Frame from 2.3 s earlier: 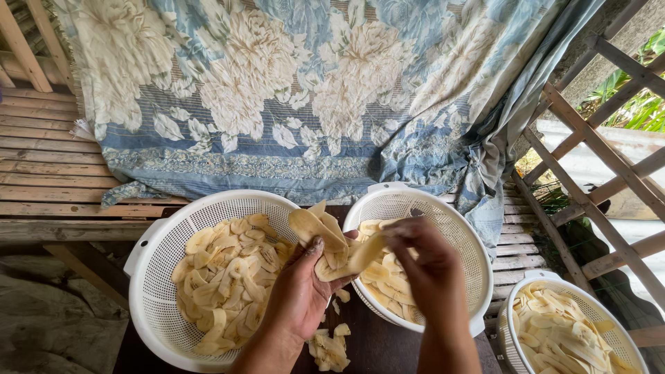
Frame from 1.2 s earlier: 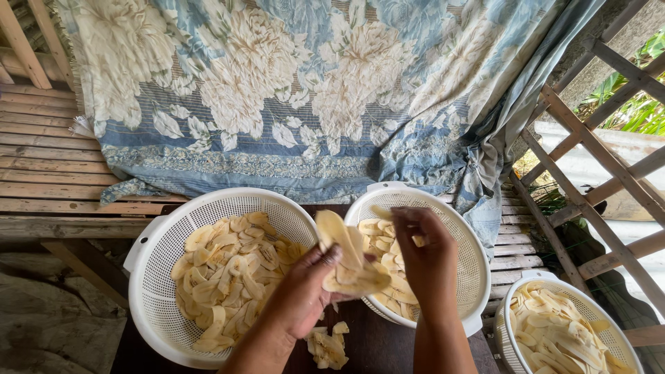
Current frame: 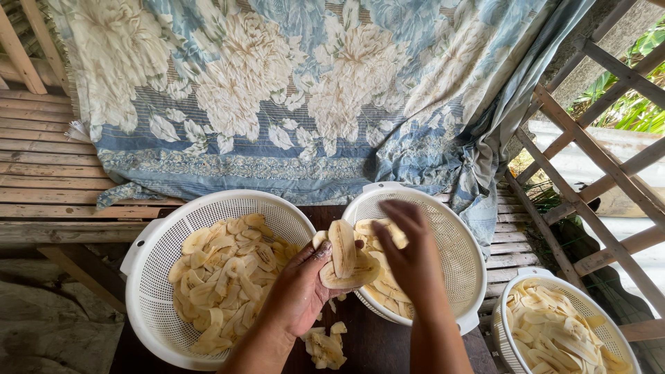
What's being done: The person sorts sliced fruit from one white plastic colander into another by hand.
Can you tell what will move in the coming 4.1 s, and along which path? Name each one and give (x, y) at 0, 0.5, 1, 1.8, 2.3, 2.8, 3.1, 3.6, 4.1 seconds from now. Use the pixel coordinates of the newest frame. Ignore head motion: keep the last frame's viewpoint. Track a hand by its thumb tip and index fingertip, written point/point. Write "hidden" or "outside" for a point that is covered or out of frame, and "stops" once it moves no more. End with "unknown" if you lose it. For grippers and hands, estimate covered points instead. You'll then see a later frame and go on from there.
bunch of banana slices: (346, 258) (345, 257) (326, 244) (313, 235) (334, 232) (327, 242) (332, 246) (336, 253) hidden
left hand: (324, 248)/(346, 239) (318, 239)/(346, 233) (314, 244)/(323, 222) (317, 239)/(321, 224) (328, 248)/(328, 251) (331, 255)/(333, 262) (327, 257)/(329, 266) (320, 262)/(318, 266) (243, 228)/(256, 215)
right hand: (372, 224)/(375, 204) (368, 229)/(365, 230) (365, 239)/(361, 222) (347, 248)/(347, 235) (363, 237)/(360, 230) (339, 256)/(338, 233) (358, 249)/(351, 229) (351, 251)/(343, 224) (404, 212)/(409, 198)

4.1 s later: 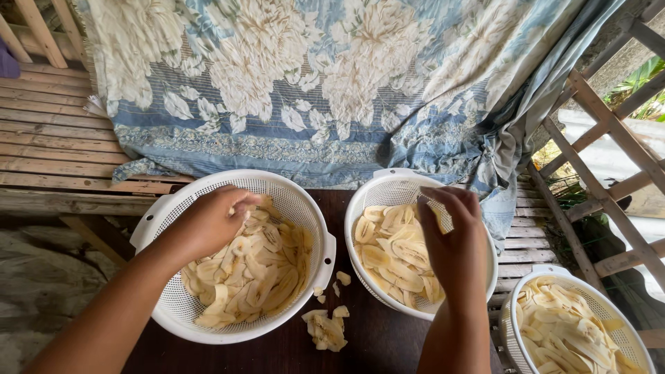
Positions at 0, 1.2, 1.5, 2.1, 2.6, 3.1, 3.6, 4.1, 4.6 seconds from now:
bunch of banana slices: hidden hidden (242, 217) (233, 208) (271, 233) (268, 245) (247, 234) (278, 255) (277, 246)
left hand: (250, 212)/(264, 199) (323, 228)/(329, 216) (242, 220)/(244, 211) (228, 197)/(232, 195) (264, 219)/(270, 212) (261, 227)/(268, 215) (223, 222)/(236, 197) (270, 238)/(282, 216) (259, 231)/(272, 208)
right hand: (416, 204)/(421, 189) (341, 243)/(336, 223) (413, 208)/(407, 200) (375, 223)/(370, 212) (305, 251)/(302, 216) (309, 246)/(300, 222) (387, 223)/(374, 200) (299, 256)/(299, 218) (354, 233)/(352, 226)

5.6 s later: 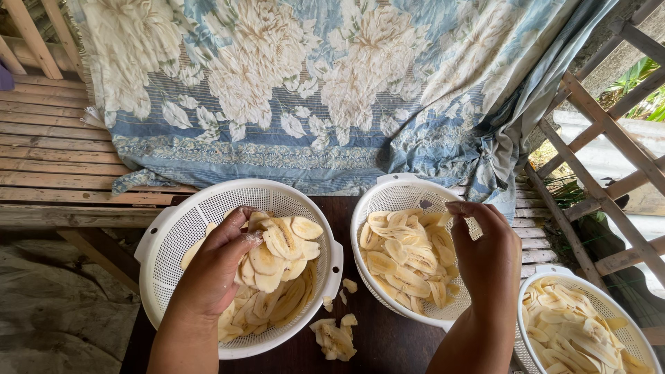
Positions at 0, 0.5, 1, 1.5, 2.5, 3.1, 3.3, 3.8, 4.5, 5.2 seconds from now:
bunch of banana slices: (279, 249) (278, 249) (291, 258) (281, 250) (296, 268) (303, 269) (304, 271) (294, 247) (309, 253) (317, 259)
left hand: (254, 237)/(265, 215) (254, 236)/(265, 214) (271, 246)/(281, 217) (263, 236)/(279, 214) (285, 254)/(300, 232) (293, 258)/(310, 235) (291, 258)/(308, 235) (279, 249)/(287, 211) (294, 270)/(302, 212) (306, 274)/(315, 219)
right hand: (458, 216)/(454, 205) (460, 204)/(460, 196) (336, 254)/(335, 224) (405, 219)/(412, 198) (427, 208)/(440, 188) (340, 254)/(334, 222) (349, 244)/(343, 223) (318, 277)/(312, 255) (380, 228)/(372, 221) (331, 259)/(322, 230)

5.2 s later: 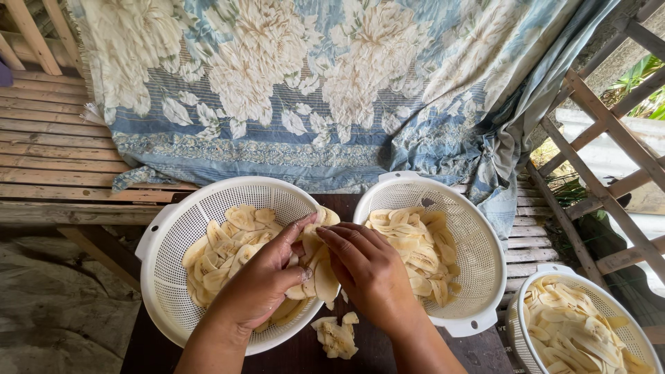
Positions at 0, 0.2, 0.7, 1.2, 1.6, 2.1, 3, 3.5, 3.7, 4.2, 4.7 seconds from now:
bunch of banana slices: (317, 258) (315, 257) (314, 257) (296, 234) (301, 239) (317, 246) (306, 247) (289, 229) (289, 230) (339, 260) (320, 263)
left hand: (306, 273)/(316, 217) (305, 269)/(313, 214) (301, 268)/(313, 209) (283, 252)/(280, 196) (292, 257)/(286, 195) (312, 254)/(312, 208) (300, 243)/(305, 209) (282, 231)/(288, 204) (280, 228)/(284, 204) (333, 254)/(347, 240) (313, 242)/(338, 224)
right hand: (331, 257)/(322, 228) (330, 252)/(320, 224) (414, 211)/(408, 202) (324, 268)/(316, 247) (356, 238)/(351, 229) (349, 242)/(354, 220) (361, 242)/(368, 234) (362, 259)/(358, 249) (403, 232)/(407, 211) (371, 237)/(369, 220) (393, 230)/(388, 215)

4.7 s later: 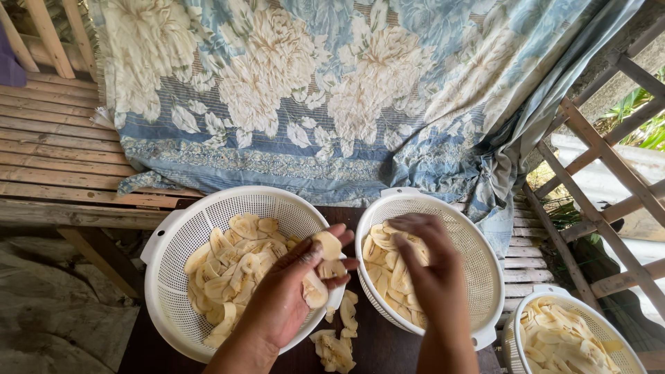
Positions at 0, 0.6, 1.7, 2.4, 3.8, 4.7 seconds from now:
bunch of banana slices: (323, 268) (330, 296) (327, 255) hidden hidden hidden
bunch of banana slices: hidden hidden hidden hidden (309, 235) (323, 239)
left hand: (317, 248)/(340, 231) (336, 281)/(346, 228) (321, 257)/(314, 215) (306, 246)/(298, 207) (295, 218)/(299, 219) (299, 229)/(305, 217)
right hand: (395, 238)/(389, 223) (370, 256)/(375, 228) (415, 234)/(411, 227) (417, 238)/(411, 235) (342, 262)/(341, 242) (365, 262)/(365, 251)

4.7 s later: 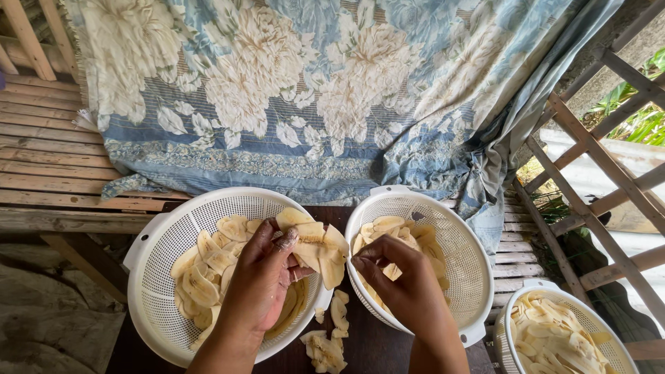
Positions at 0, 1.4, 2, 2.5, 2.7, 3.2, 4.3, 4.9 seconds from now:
bunch of banana slices: (315, 244) (310, 238) (334, 255) (354, 282) (354, 283) (346, 263) (336, 258) (317, 257)
left hand: (290, 234)/(297, 222) (277, 228)/(299, 211) (306, 245)/(324, 237) (332, 263)/(349, 260) (332, 262)/(349, 259) (339, 266)/(339, 241) (329, 256)/(326, 235) (319, 255)/(314, 228)
right hand: (356, 268)/(357, 256) (434, 242)/(431, 226) (367, 280)/(364, 264) (354, 279)/(361, 256) (354, 282)/(360, 259) (385, 247)/(389, 241) (373, 273)/(356, 250) (400, 265)/(385, 245)

